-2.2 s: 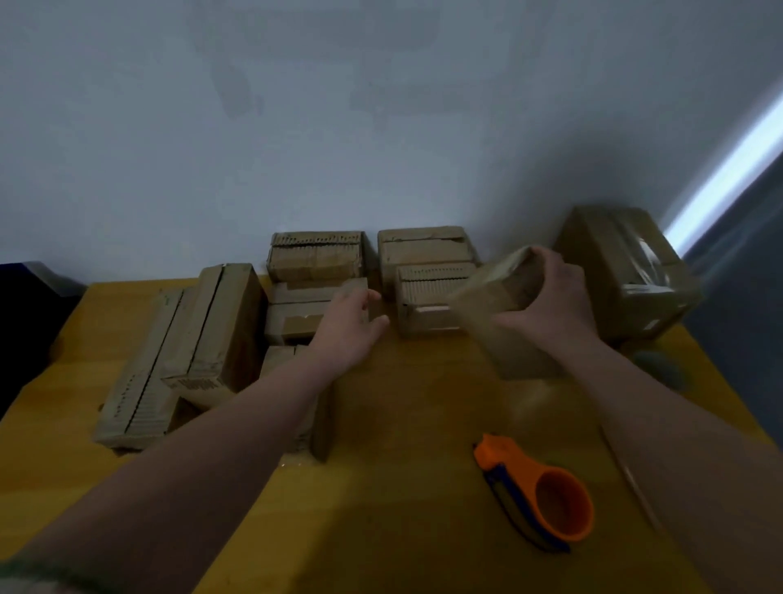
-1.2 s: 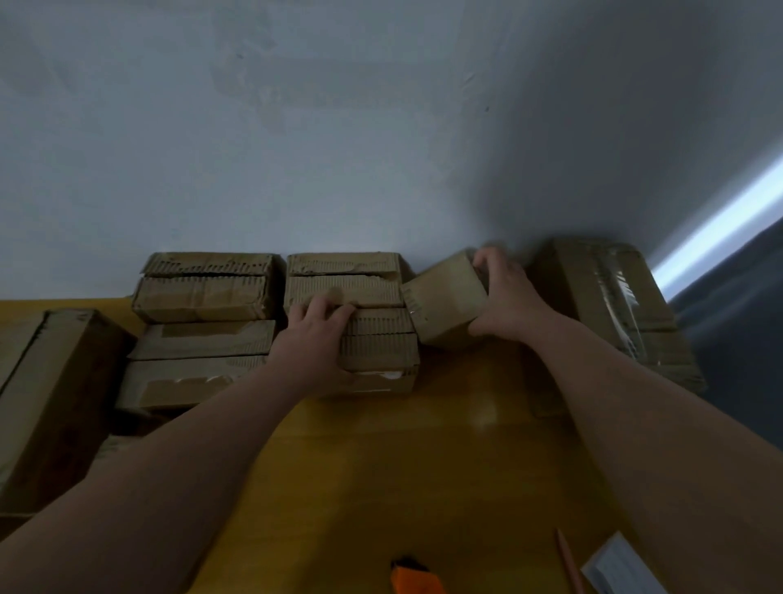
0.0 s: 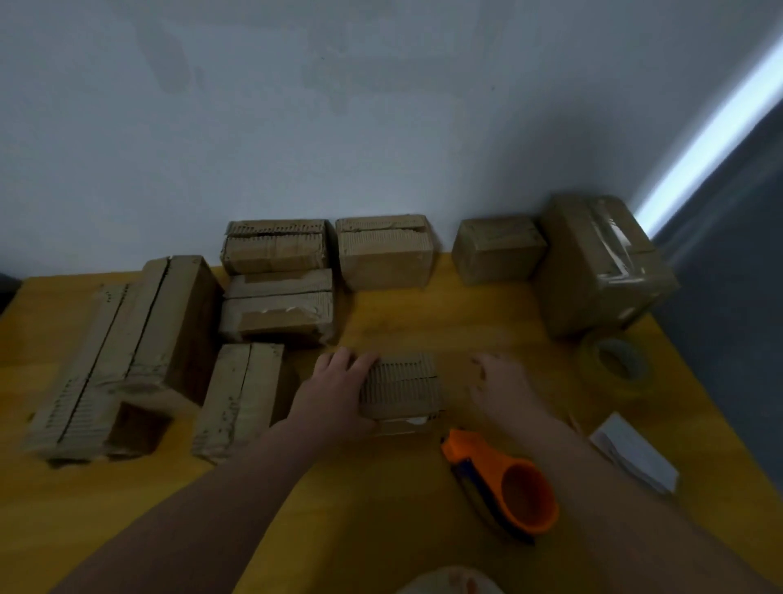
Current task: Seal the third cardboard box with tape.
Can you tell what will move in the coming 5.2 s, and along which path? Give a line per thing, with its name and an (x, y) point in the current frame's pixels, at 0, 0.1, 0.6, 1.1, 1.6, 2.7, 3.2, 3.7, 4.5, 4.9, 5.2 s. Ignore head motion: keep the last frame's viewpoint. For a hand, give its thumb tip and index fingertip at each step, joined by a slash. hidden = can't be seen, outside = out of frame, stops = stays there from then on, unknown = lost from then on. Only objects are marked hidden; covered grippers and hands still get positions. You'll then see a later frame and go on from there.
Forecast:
small ribbed cardboard box: (387, 392) (386, 416) (347, 532) (330, 570) (308, 590) (308, 590) (308, 590) (311, 591) (313, 581) outside (286, 592)
orange and blue tape dispenser: (499, 483) (499, 483) (488, 463) (368, 474) (357, 495) (362, 501) (354, 495) (345, 498) (420, 520) (425, 523) (384, 519)
left hand: (381, 419)/(376, 346) (376, 442)/(373, 363) (325, 544)/(355, 464) (307, 566)/(341, 497) (243, 465)/(270, 471) (250, 486)/(246, 515) (280, 495)/(273, 507) (306, 553)/(290, 459) (317, 567)/(312, 459) outside/(330, 473) (311, 590)/(310, 464)
right hand: (471, 380)/(471, 356) (470, 418)/(476, 404) (495, 499)/(496, 470) (338, 547)/(378, 462) (330, 588)/(354, 487) (338, 564)/(334, 473) (326, 557)/(333, 454) (319, 558)/(326, 456) outside/(400, 479) (434, 591)/(415, 497) (395, 582)/(371, 487)

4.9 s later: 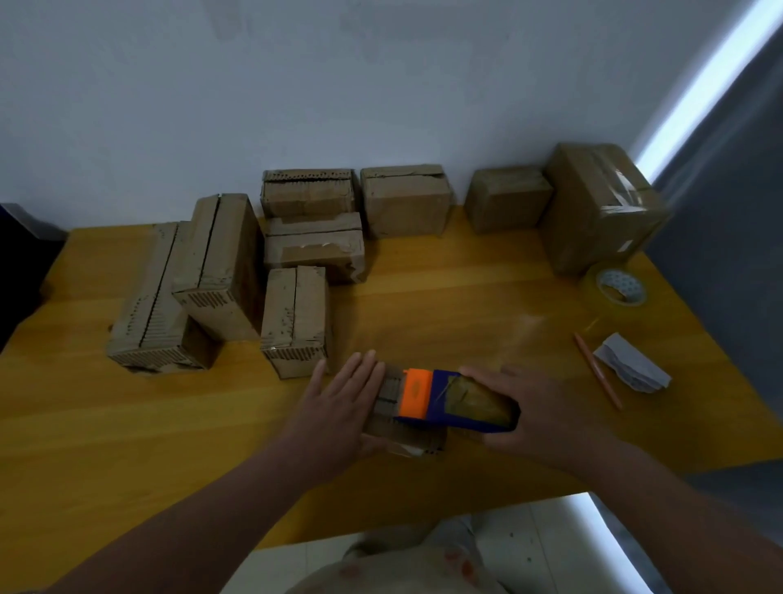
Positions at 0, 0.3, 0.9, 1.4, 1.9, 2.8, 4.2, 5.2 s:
small ribbed cardboard box: (391, 416) (361, 420) (357, 413) (355, 413) (319, 405) (318, 404) (413, 412) (400, 356)
orange and blue tape dispenser: (459, 400) (421, 401) (491, 410) (450, 404) (424, 407) (413, 409) (473, 365) (492, 356)
left hand: (399, 442)/(380, 357) (371, 442)/(360, 354) (368, 428)/(349, 368) (388, 439)/(381, 365) (382, 439)/(372, 378) (381, 450)/(367, 378) (379, 426)/(409, 380) (399, 337)/(387, 311)
right hand: (473, 435)/(457, 359) (441, 430)/(418, 358) (494, 445)/(476, 370) (459, 418)/(433, 356) (430, 427)/(412, 358) (417, 421)/(419, 392) (472, 397)/(483, 337) (496, 399)/(505, 332)

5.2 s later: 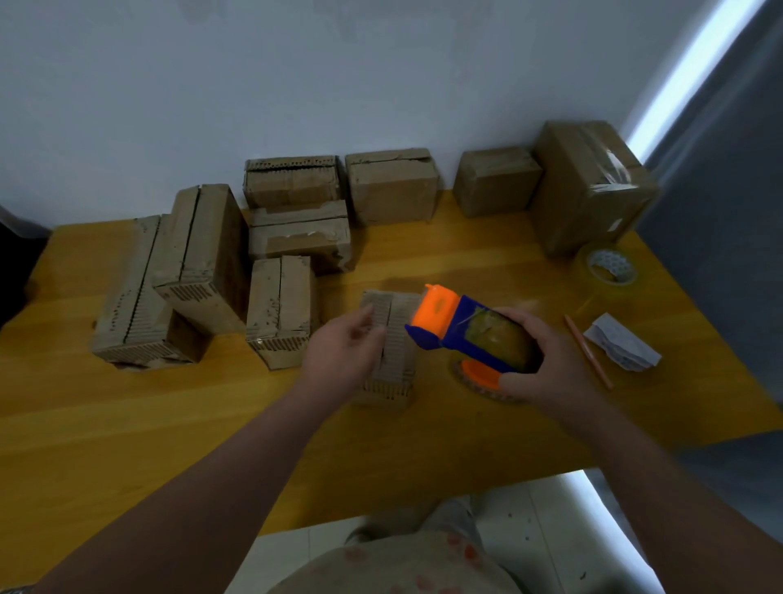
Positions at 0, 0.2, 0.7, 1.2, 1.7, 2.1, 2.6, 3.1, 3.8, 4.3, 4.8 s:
small ribbed cardboard box: (387, 347) (387, 347) (387, 347) (387, 347) (387, 347) (387, 347) (387, 347) (382, 343) (387, 347) (387, 334) (357, 361)
orange and blue tape dispenser: (475, 339) (461, 345) (443, 366) (484, 377) (496, 379) (472, 386) (465, 381) (469, 380) (494, 406) (485, 345) (490, 355)
left hand: (383, 324)/(371, 298) (393, 323)/(400, 338) (371, 353)/(376, 366) (338, 356)/(340, 382) (327, 355)/(325, 386) (336, 363)/(337, 391) (342, 367)/(339, 383) (363, 366)/(350, 327) (358, 385)/(361, 327) (350, 324)/(359, 295) (342, 296)/(349, 288)
right hand: (479, 381)/(487, 315) (476, 396)/(473, 317) (455, 411)/(443, 332) (493, 422)/(475, 347) (505, 422)/(487, 355) (481, 417)/(465, 359) (476, 412)/(456, 352) (469, 393)/(455, 346) (475, 408)/(473, 378) (499, 371)/(481, 320) (395, 365)/(396, 314)

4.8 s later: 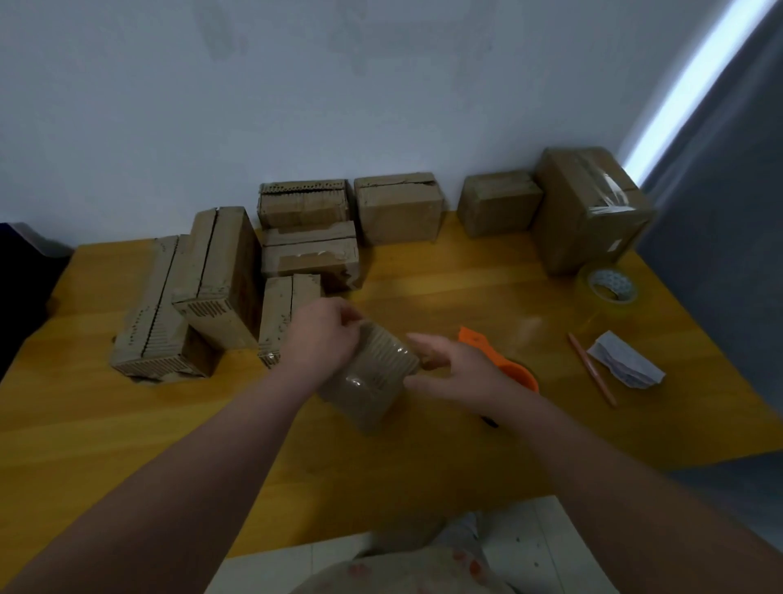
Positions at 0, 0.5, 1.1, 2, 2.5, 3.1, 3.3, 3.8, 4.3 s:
small ribbed cardboard box: (367, 374) (381, 354) (376, 353) (383, 371) (377, 386) (382, 388) (381, 388) (386, 381) (377, 393)
left hand: (352, 312)/(358, 304) (374, 372)/(371, 342) (376, 365)/(383, 352) (379, 376)/(387, 363) (373, 369)/(355, 313) (380, 369)/(390, 324) (381, 369)/(393, 328) (376, 371)/(384, 355) (368, 368)/(360, 366)
right hand: (402, 379)/(403, 330) (397, 376)/(411, 327) (395, 386)/(404, 346) (416, 332)/(427, 361) (399, 368)/(397, 347) (392, 363)/(399, 330) (392, 365)/(412, 319) (393, 420)/(387, 318) (381, 433)/(363, 330)

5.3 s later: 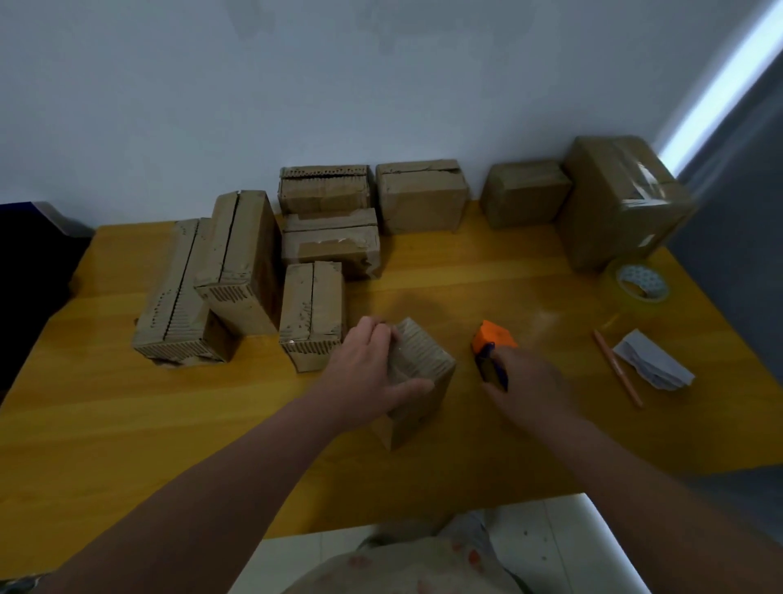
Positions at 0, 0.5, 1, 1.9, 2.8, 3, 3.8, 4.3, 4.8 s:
small ribbed cardboard box: (414, 377) (445, 356) (428, 353) (421, 340) (421, 340) (421, 340) (421, 340) (418, 338) (406, 333)
orange and blue tape dispenser: (497, 353) (512, 354) (513, 361) (532, 343) (528, 373) (524, 374) (506, 381) (502, 383) (491, 380)
left hand: (430, 379)/(403, 332) (430, 384)/(429, 286) (403, 364)/(423, 304) (421, 316)/(420, 321) (373, 343)/(370, 366) (374, 345)/(373, 373) (377, 345)/(378, 364) (397, 364)/(372, 320) (406, 391)/(429, 330)
right hand: (479, 380)/(489, 349) (527, 365)/(528, 345) (516, 353)/(528, 338) (541, 388)/(534, 324) (549, 414)/(515, 342) (546, 410)/(513, 339) (513, 419)/(504, 347) (506, 422)/(501, 351) (499, 418)/(492, 345)

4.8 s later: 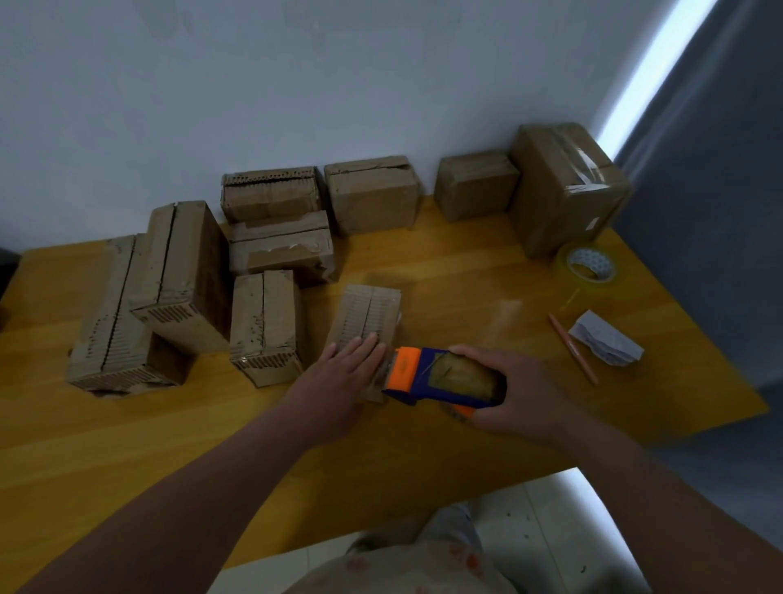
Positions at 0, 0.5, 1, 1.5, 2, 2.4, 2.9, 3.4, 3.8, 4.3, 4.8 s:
small ribbed cardboard box: (363, 337) (364, 338) (364, 337) (364, 339) (365, 340) (365, 335) (351, 374) (360, 351) (357, 364) (369, 377) (368, 377)
orange and blue tape dispenser: (445, 378) (477, 380) (437, 377) (443, 401) (458, 420) (461, 349) (450, 365) (456, 371) stops
left hand: (367, 396)/(384, 333) (369, 385)/(381, 329) (354, 375)/(379, 330) (349, 374)/(384, 326) (353, 372)/(386, 326) (359, 342)/(371, 325) (363, 317)/(374, 320) (386, 375)/(382, 328) (367, 428)/(371, 365) (368, 442)/(379, 381) (368, 442)/(381, 381)
right hand: (458, 415)/(446, 343) (475, 408)/(457, 345) (441, 389)/(419, 350) (437, 384)/(430, 361) (442, 390)/(460, 388) (459, 342)/(468, 310) (463, 381)/(452, 336) (426, 378)/(413, 344) (403, 390)/(390, 359) (393, 362)/(415, 345) (390, 345)/(399, 361)

